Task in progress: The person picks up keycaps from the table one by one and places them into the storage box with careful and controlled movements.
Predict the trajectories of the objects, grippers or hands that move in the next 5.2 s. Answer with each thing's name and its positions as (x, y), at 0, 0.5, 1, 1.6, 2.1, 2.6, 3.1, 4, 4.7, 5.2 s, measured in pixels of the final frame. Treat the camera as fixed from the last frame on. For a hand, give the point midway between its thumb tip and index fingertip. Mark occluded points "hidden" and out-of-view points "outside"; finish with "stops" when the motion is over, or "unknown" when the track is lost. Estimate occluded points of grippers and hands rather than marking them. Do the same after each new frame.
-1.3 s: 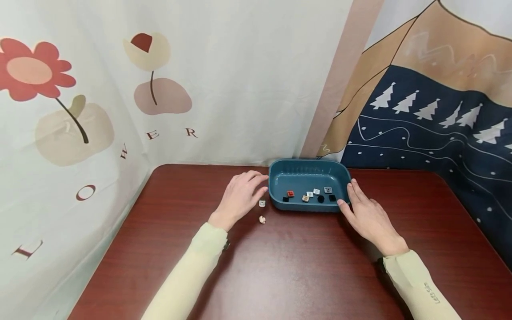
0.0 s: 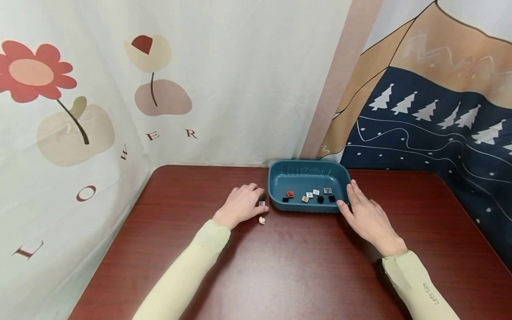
white keycap: (262, 204) (262, 204) (262, 204) (259, 205) (256, 202) (256, 198) (261, 194) (274, 189) (284, 187) (285, 189)
left hand: (259, 201) (258, 207) (255, 208) (252, 209) (249, 205) (250, 199) (255, 196) (271, 190) (280, 189) (280, 189)

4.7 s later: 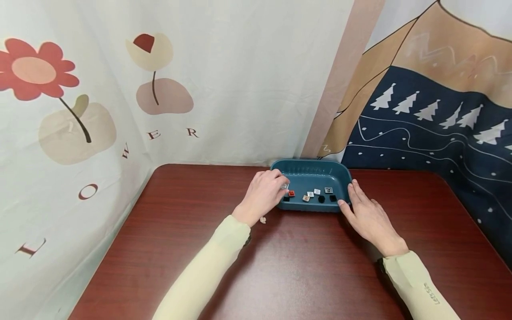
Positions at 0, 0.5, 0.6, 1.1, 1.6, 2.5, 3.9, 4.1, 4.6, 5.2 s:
white keycap: (285, 186) (286, 188) (285, 188) (281, 191) (278, 195) stops
left hand: (282, 188) (281, 189) (280, 190) (278, 185) (262, 186) (252, 203) (258, 224) (257, 224) (255, 225) (266, 216)

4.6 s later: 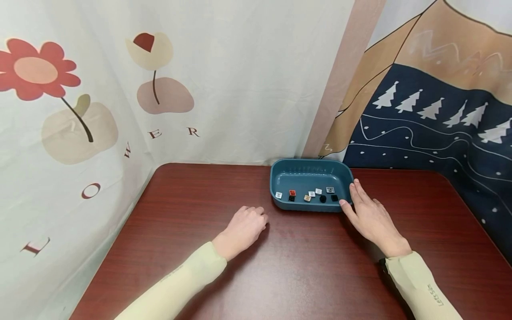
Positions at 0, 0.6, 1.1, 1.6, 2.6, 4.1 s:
left hand: (255, 224) (267, 216) (273, 203) (280, 193) (284, 189) (275, 188)

